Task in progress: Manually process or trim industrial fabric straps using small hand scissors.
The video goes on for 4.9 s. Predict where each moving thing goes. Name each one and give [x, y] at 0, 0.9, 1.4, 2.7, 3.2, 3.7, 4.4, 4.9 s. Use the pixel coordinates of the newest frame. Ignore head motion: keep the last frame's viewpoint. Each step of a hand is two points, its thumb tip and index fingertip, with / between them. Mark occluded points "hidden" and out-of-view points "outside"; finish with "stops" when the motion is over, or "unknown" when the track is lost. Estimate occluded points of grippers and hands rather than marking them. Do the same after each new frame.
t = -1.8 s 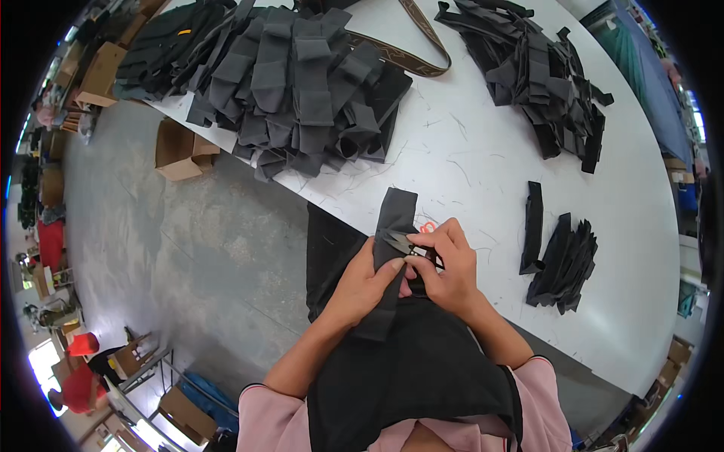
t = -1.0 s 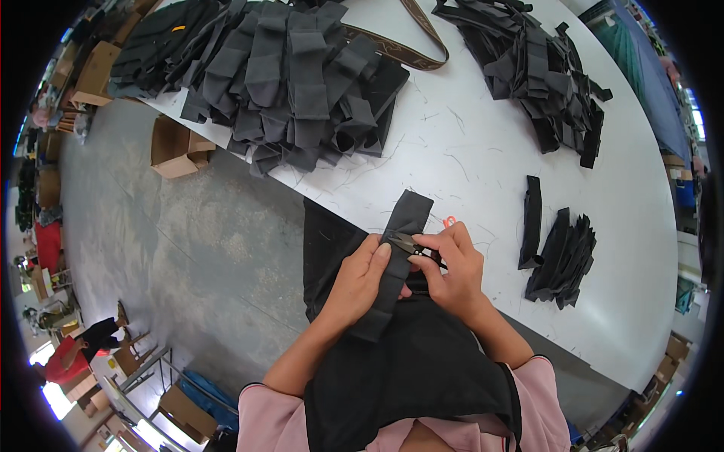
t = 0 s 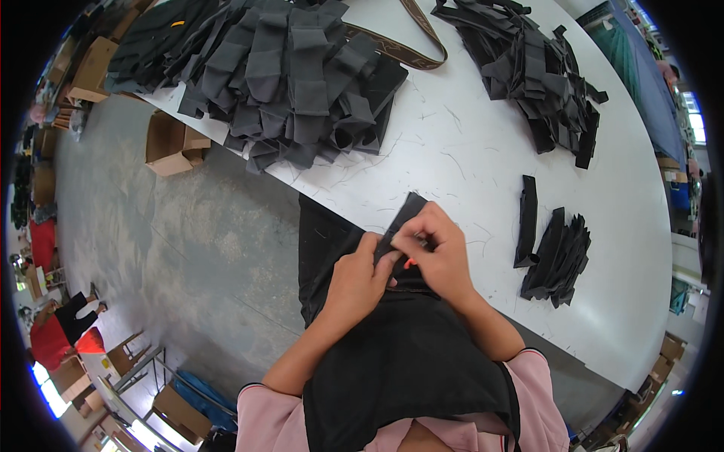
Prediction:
dark gray looped fabric strap: [388, 246] [392, 254] [375, 234] [352, 256] [354, 259] [352, 254] [349, 235] [354, 237]
small thread snips with orange cord: [423, 241] [419, 243] [412, 238] [378, 257] [382, 261] [384, 262] [375, 262] [406, 222]
left hand: [393, 253]/[384, 247] [395, 247]/[402, 243] [390, 237]/[385, 233] [365, 261]/[364, 252] [369, 268]/[367, 257] [363, 265]/[364, 250] [340, 239]/[349, 222] [349, 243]/[354, 216]
right hand: [401, 243]/[405, 234] [408, 247]/[417, 240] [405, 233]/[395, 227] [388, 264]/[378, 246] [383, 267]/[377, 254] [383, 271]/[377, 257] [380, 268]/[377, 253] [403, 231]/[405, 213]

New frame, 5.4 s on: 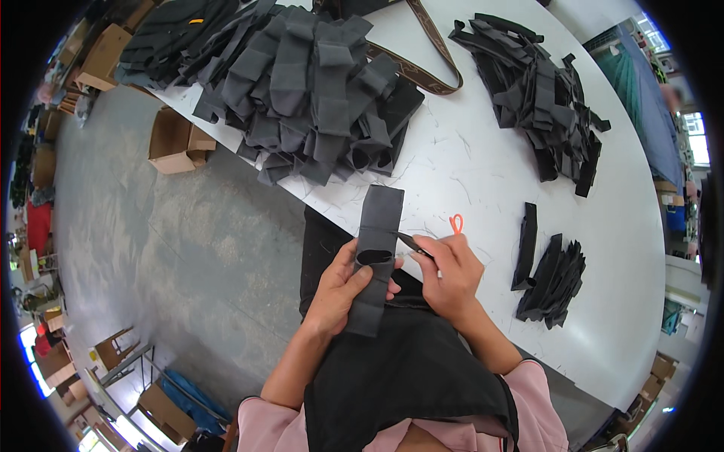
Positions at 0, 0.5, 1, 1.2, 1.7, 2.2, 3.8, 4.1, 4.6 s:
dark gray looped fabric strap: [374, 258] [385, 259] [384, 262] [382, 262] [385, 265] [385, 268] [337, 224] [334, 223] [329, 224]
small thread snips with orange cord: [420, 249] [408, 249] [406, 252] [400, 252] [413, 256] [415, 263] [383, 296] [383, 296] [380, 306]
left hand: [371, 266]/[373, 236] [381, 271]/[371, 230] [383, 277]/[377, 238] [381, 277]/[374, 239] [381, 277]/[378, 237] [377, 278]/[375, 248] [320, 220]/[338, 209] [320, 221]/[338, 209] [315, 223]/[333, 210]
right hand: [420, 251]/[421, 240] [412, 253]/[407, 235] [404, 258]/[404, 238] [405, 260]/[402, 242] [410, 264]/[412, 248] [414, 268]/[414, 253] [391, 302]/[387, 289] [390, 301]/[388, 289] [385, 308]/[379, 295]

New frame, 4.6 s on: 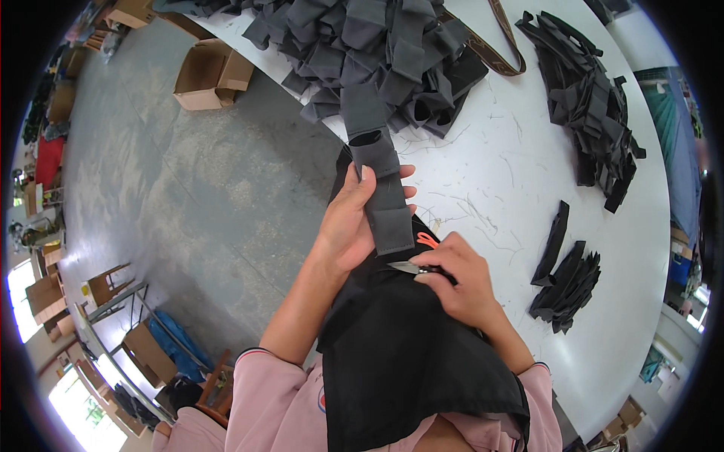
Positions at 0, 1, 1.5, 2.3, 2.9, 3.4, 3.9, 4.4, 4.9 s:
dark gray looped fabric strap: [381, 169] [374, 167] [390, 169] [397, 179] [403, 183] [406, 186] [409, 190] stops
small thread snips with orange cord: [419, 269] [409, 254] [440, 256] [443, 261] [435, 241] [442, 254] [436, 254] [434, 257] [410, 252]
left hand: [368, 164]/[387, 156] [365, 163]/[369, 157] [377, 166]/[386, 158] [389, 162]/[396, 156] [398, 167]/[398, 154] [400, 169]/[403, 158] [401, 174]/[408, 167] [401, 177]/[409, 169] [394, 176]/[407, 170]
right hand: [423, 272]/[420, 256] [423, 263]/[419, 251] [433, 261]/[437, 239] [430, 270]/[439, 247] [432, 249]/[436, 229] [441, 261]/[449, 240] [437, 262]/[443, 242] [438, 267]/[444, 250] [415, 259]/[419, 246]

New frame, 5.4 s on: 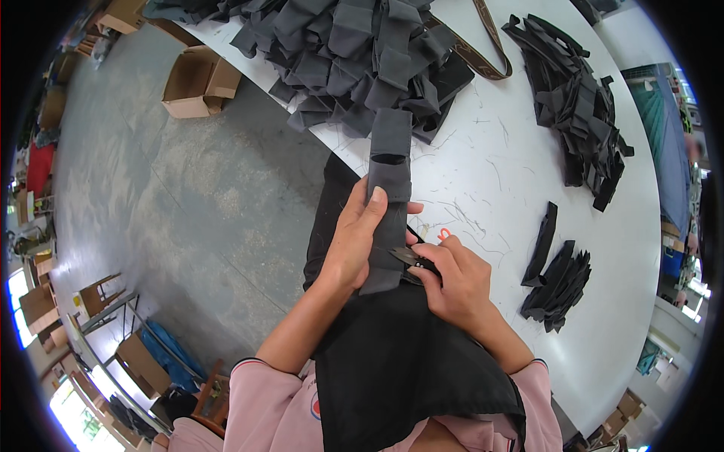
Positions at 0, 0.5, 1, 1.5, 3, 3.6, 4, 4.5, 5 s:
dark gray looped fabric strap: [391, 201] [394, 202] [394, 203] [397, 205] [389, 242] [395, 240] [397, 247] [391, 248] [387, 237]
small thread snips with orange cord: [413, 260] [409, 263] [413, 263] [412, 255] [440, 253] [443, 251] [424, 246] [433, 237] [440, 322]
left hand: [379, 184]/[394, 179] [383, 186]/[397, 181] [381, 186]/[396, 183] [380, 189]/[400, 189] [406, 257]/[399, 226] [408, 259]/[403, 231] [411, 267]/[392, 250] [386, 225]/[383, 240] [381, 197]/[384, 210]
right hand: [415, 267]/[420, 248] [413, 269]/[415, 252] [417, 270]/[421, 253] [411, 263]/[418, 245] [430, 261]/[443, 239] [436, 257]/[443, 242] [421, 253]/[430, 241] [423, 250]/[432, 233] [415, 311]/[411, 295]

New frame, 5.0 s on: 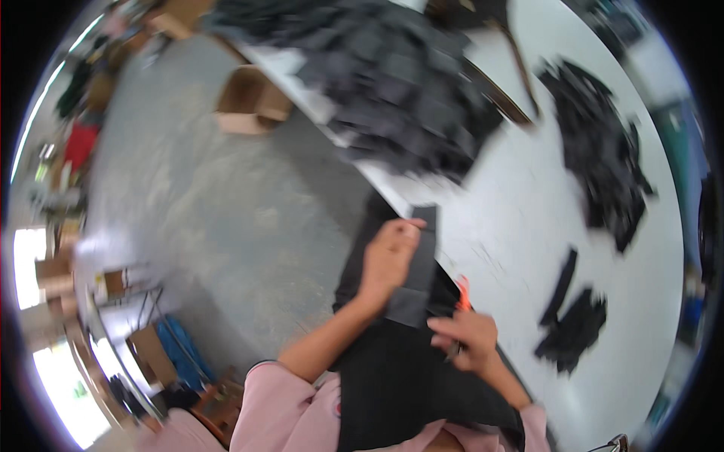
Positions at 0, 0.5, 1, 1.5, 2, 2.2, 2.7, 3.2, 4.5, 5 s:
dark gray looped fabric strap: [419, 266] [429, 240] [437, 252] [403, 248] [423, 257] [426, 260] [428, 275] [427, 286] [435, 275] [418, 264]
small thread snips with orange cord: [455, 346] [462, 279] [466, 250] [457, 236] [458, 263] [465, 265] [455, 273] [458, 281] [463, 253] [462, 285]
left hand: [417, 230]/[419, 242] [424, 221]/[420, 220] [448, 251]/[432, 243] [406, 245]/[401, 245] [424, 255]/[420, 262] [427, 256]/[417, 260] [431, 282]/[423, 277] [432, 295]/[424, 291] [427, 255]/[432, 260] [418, 240]/[422, 239]
right hand: [434, 334]/[432, 318] [443, 278]/[441, 274] [449, 245]/[441, 242] [432, 236]/[441, 217] [457, 264]/[463, 250] [457, 267]/[464, 251] [459, 280]/[454, 259] [459, 290]/[455, 272] [445, 252]/[451, 249] [452, 290]/[464, 272]

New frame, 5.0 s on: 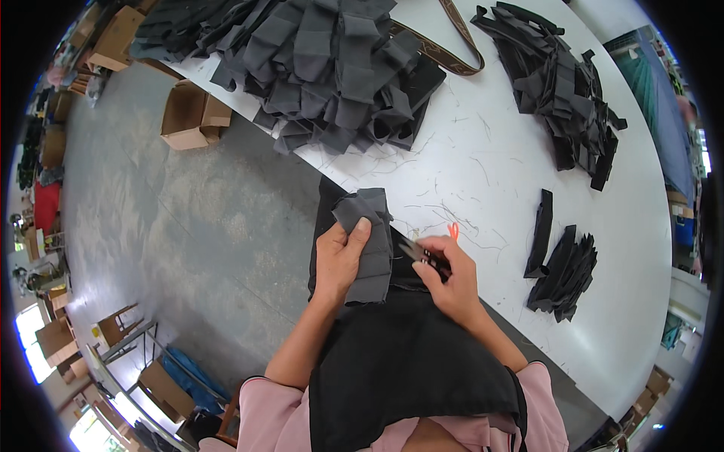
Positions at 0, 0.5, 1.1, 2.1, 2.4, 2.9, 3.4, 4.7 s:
dark gray looped fabric strap: [372, 243] [377, 245] [378, 249] [382, 253] [382, 259] [387, 264] [389, 264] [370, 238]
small thread snips with orange cord: [424, 255] [410, 259] [415, 258] [407, 269] [403, 273] [401, 276] [405, 275] [423, 264]
left hand: [365, 219]/[372, 216] [371, 221]/[370, 218] [375, 230]/[372, 225] [379, 229]/[381, 227] [381, 234]/[382, 237] [389, 239]/[388, 245] [392, 239]/[391, 244] [364, 216]/[368, 215]
right hand: [414, 262]/[422, 241] [414, 265]/[413, 247] [417, 266]/[416, 253] [412, 276]/[415, 261] [408, 278]/[410, 265] [415, 280]/[408, 269] [413, 282]/[409, 267] [415, 272]/[420, 251]

